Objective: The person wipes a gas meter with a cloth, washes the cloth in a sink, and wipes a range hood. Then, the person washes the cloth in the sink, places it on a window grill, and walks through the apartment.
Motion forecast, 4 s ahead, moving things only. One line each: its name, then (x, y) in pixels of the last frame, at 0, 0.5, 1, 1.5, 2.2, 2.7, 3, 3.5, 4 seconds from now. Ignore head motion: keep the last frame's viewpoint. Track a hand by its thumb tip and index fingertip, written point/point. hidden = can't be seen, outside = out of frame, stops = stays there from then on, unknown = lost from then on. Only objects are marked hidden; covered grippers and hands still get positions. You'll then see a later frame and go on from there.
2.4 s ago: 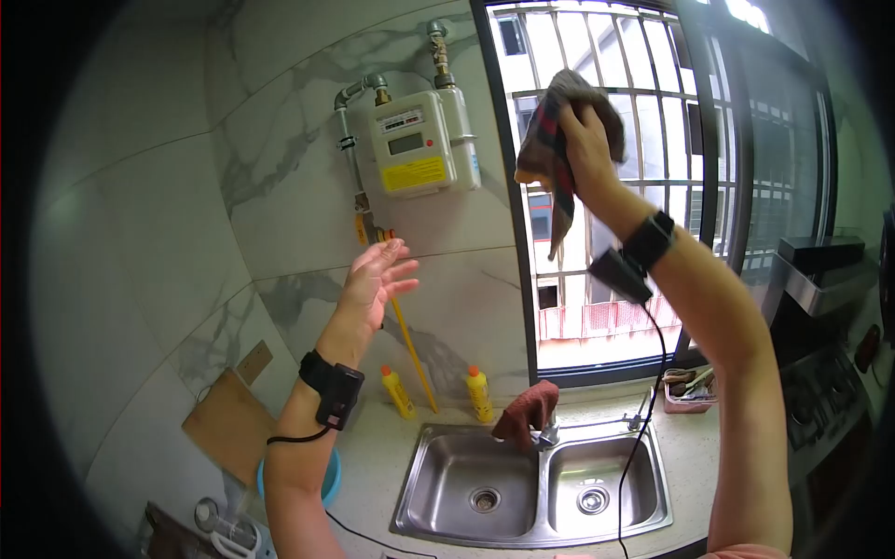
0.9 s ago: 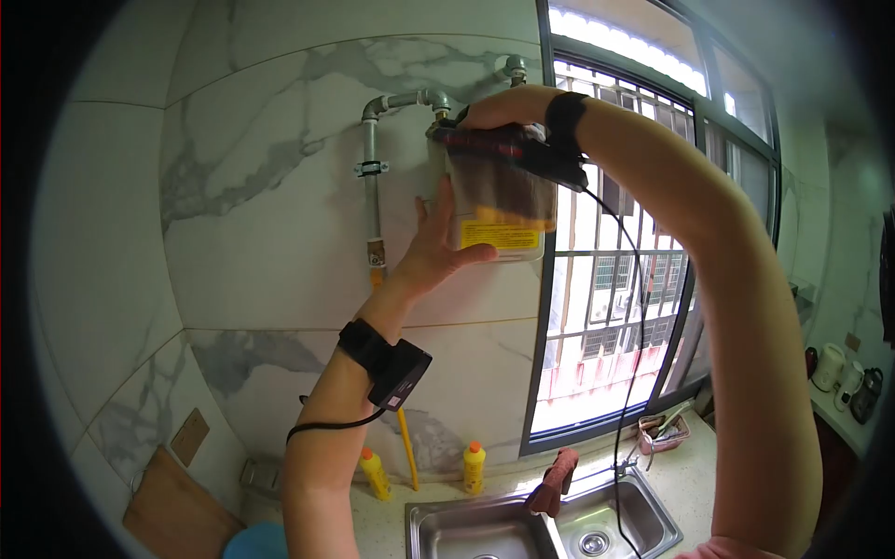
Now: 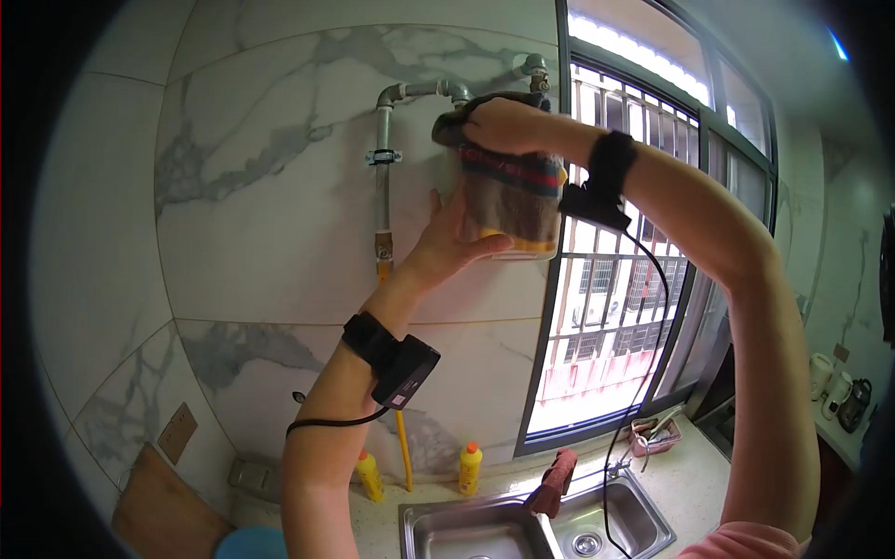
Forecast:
gray striped cloth with yellow edge: (506, 175) (415, 155) (439, 234) (503, 289) (563, 218) (535, 285) (501, 296) (576, 152) (564, 155)
left hand: (512, 246)/(471, 169) (393, 238)/(393, 216) (385, 213)/(385, 203) (477, 188)/(466, 163) (505, 190)/(488, 162) (509, 192)/(496, 167) (504, 188)/(490, 167) (489, 186)/(485, 167) (492, 187)/(485, 164)
right hand: (471, 136)/(479, 134) (431, 177)/(431, 173) (458, 259)/(439, 234) (537, 295)/(525, 288) (542, 225)/(550, 212) (526, 258)/(527, 254) (501, 270)/(493, 274) (569, 113)/(548, 124) (563, 119)/(541, 130)

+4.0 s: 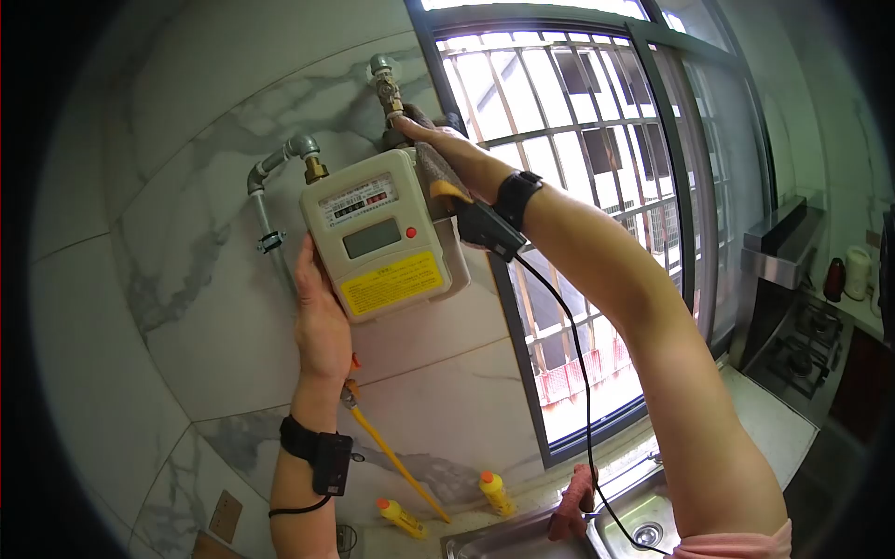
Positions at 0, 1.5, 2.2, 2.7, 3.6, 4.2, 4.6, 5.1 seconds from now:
gray striped cloth with yellow edge: (431, 161) (354, 162) (286, 148) (279, 248) (228, 146) (386, 99) (396, 99) (441, 138)
left hand: (295, 275)/(316, 231) (261, 288)/(305, 241) (160, 343)/(183, 317) (187, 338)/(209, 322) (271, 292)/(275, 285) (297, 298)/(307, 305) stops
right hand: (403, 122)/(396, 144) (292, 186)/(333, 187) (274, 199)/(282, 176) (260, 276)/(267, 266) (267, 216)/(262, 204) (363, 74)/(380, 51) (393, 62)/(395, 65) (446, 101)/(431, 113)

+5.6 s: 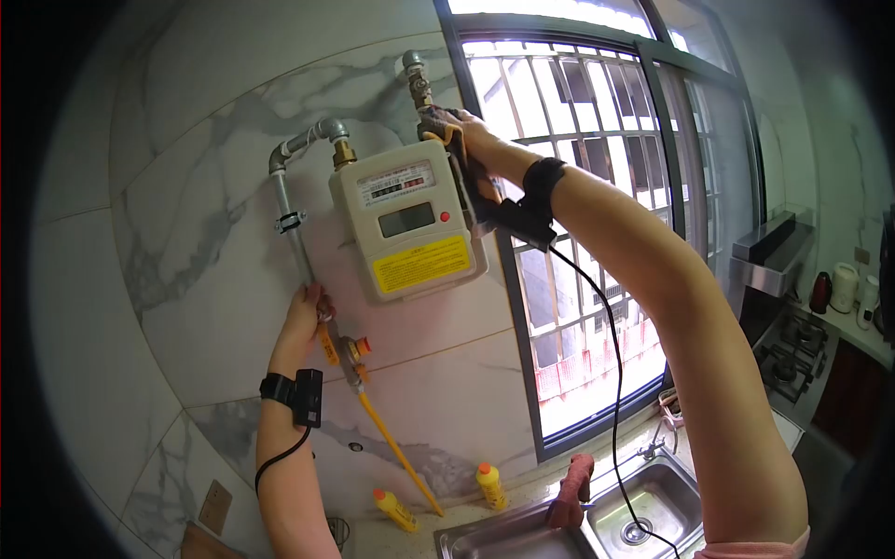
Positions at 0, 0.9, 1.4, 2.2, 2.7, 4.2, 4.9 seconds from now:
gray striped cloth with yellow edge: (454, 157) (412, 148) (401, 149) (311, 228) (366, 346) (526, 367) outside
left hand: (319, 282)/(324, 291) (316, 283)/(323, 292) (316, 282)/(322, 292) (302, 282)/(305, 292) (279, 301)/(279, 302) (453, 424)/(466, 421) (494, 550)/(497, 547)
right hand: (443, 110)/(433, 128) (376, 111)/(374, 112) (352, 160)/(359, 160) (340, 284)/(333, 272) (382, 358)/(353, 345) (548, 341)/(520, 308) (570, 550)/(556, 546)

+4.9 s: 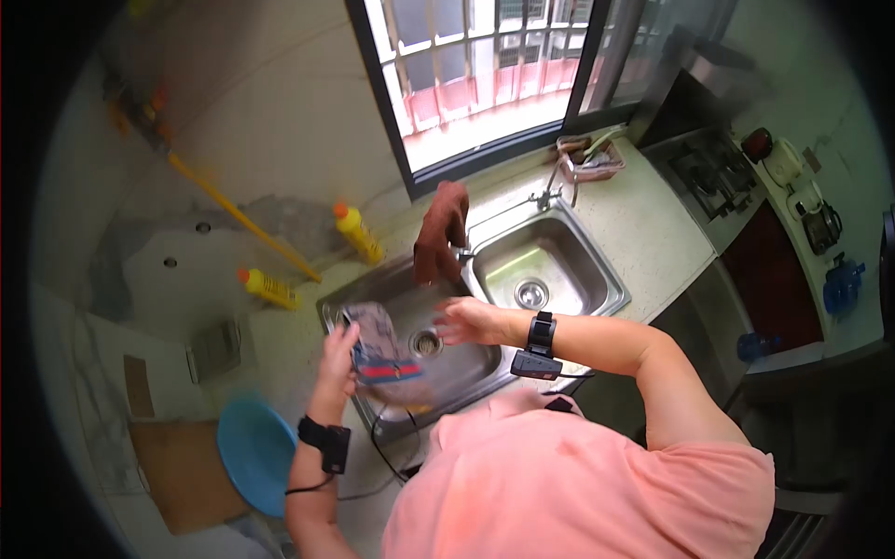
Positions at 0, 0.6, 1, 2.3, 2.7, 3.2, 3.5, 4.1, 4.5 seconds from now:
gray striped cloth with yellow edge: (380, 356) (438, 328) (443, 306) (431, 321) (443, 319) (425, 324) (423, 327) (427, 333) (435, 321)
left hand: (354, 324)/(360, 319) (407, 325)/(409, 312) (433, 283)/(439, 283) (417, 306)/(418, 315) (431, 303)/(438, 301) (410, 307)/(403, 306) (408, 308)/(412, 307) (398, 304)/(406, 315) (414, 302)/(424, 311)
right hand: (448, 320)/(434, 312) (475, 286)/(466, 263) (455, 303)/(436, 322) (439, 293)/(432, 300) (434, 297)/(430, 315) (425, 304)/(417, 311) (430, 307)/(423, 322) (417, 313)/(415, 319) (434, 295)/(436, 300)

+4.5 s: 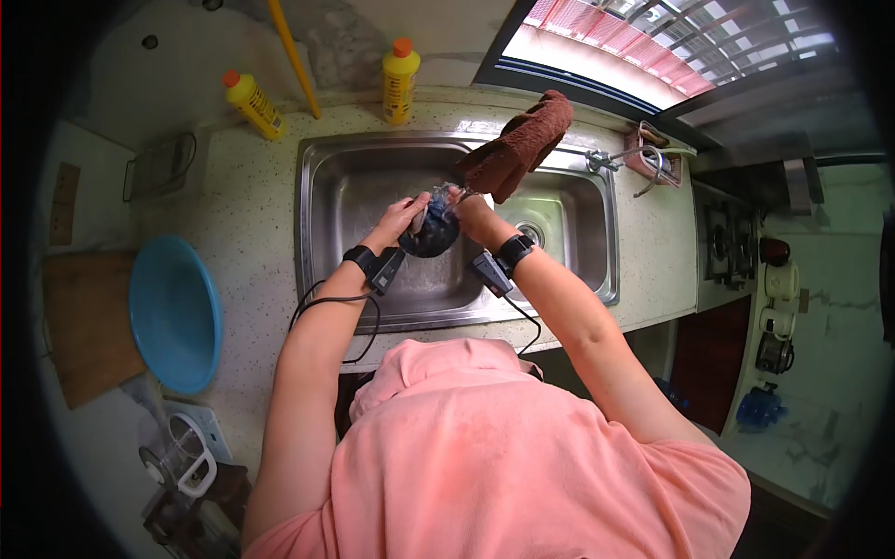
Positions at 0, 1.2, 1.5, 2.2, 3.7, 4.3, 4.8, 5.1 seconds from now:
gray striped cloth with yellow edge: (434, 224) (421, 227) (439, 233) (416, 230) (422, 269) (451, 278) (434, 245) (436, 243)
left hand: (427, 195)/(428, 208) (418, 190)/(419, 189) (448, 209)/(445, 202) (396, 250)/(400, 217) (404, 255)/(409, 229) (433, 267)/(462, 240) (428, 255)/(446, 225) (438, 251)/(436, 233)
right hand: (446, 194)/(442, 199) (430, 215)/(420, 210) (435, 201)/(420, 212) (435, 216)/(430, 223) (428, 239)/(415, 266) (447, 283)/(441, 289) (446, 276)/(441, 247) (452, 248)/(449, 228)

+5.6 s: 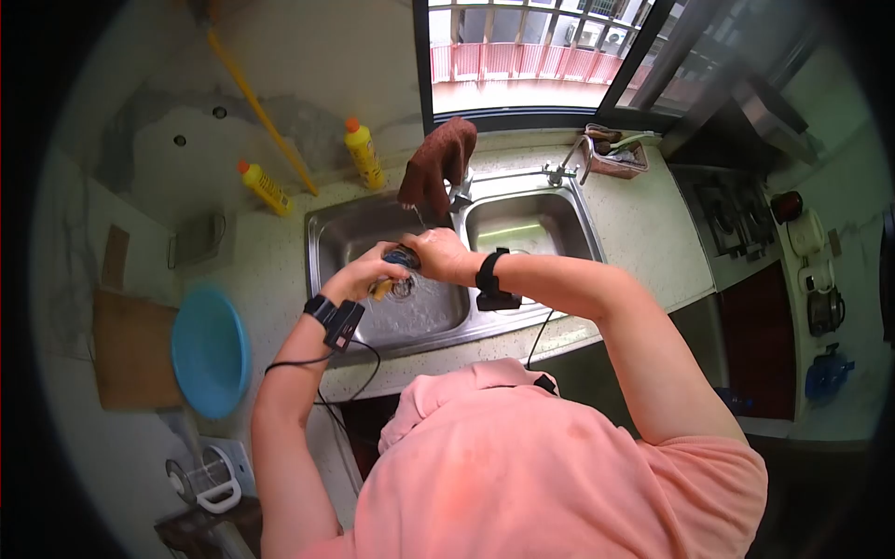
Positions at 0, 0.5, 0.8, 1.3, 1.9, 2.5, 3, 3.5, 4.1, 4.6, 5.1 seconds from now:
gray striped cloth with yellow edge: (396, 266) (412, 279) (409, 272) (421, 275) (446, 273) hidden hidden (500, 255) (587, 244) (658, 324) (767, 337)
left hand: (405, 273)/(402, 247) (401, 268)/(406, 256) (410, 283)/(407, 263) (422, 281)/(417, 270) (470, 277)/(467, 269) (494, 273)/(491, 273) unknown
right hand: (416, 264)/(410, 247) (412, 300)/(416, 295) (416, 296)/(424, 289) (427, 291)/(429, 282) (450, 295)/(454, 285) (465, 285)/(478, 281) unknown

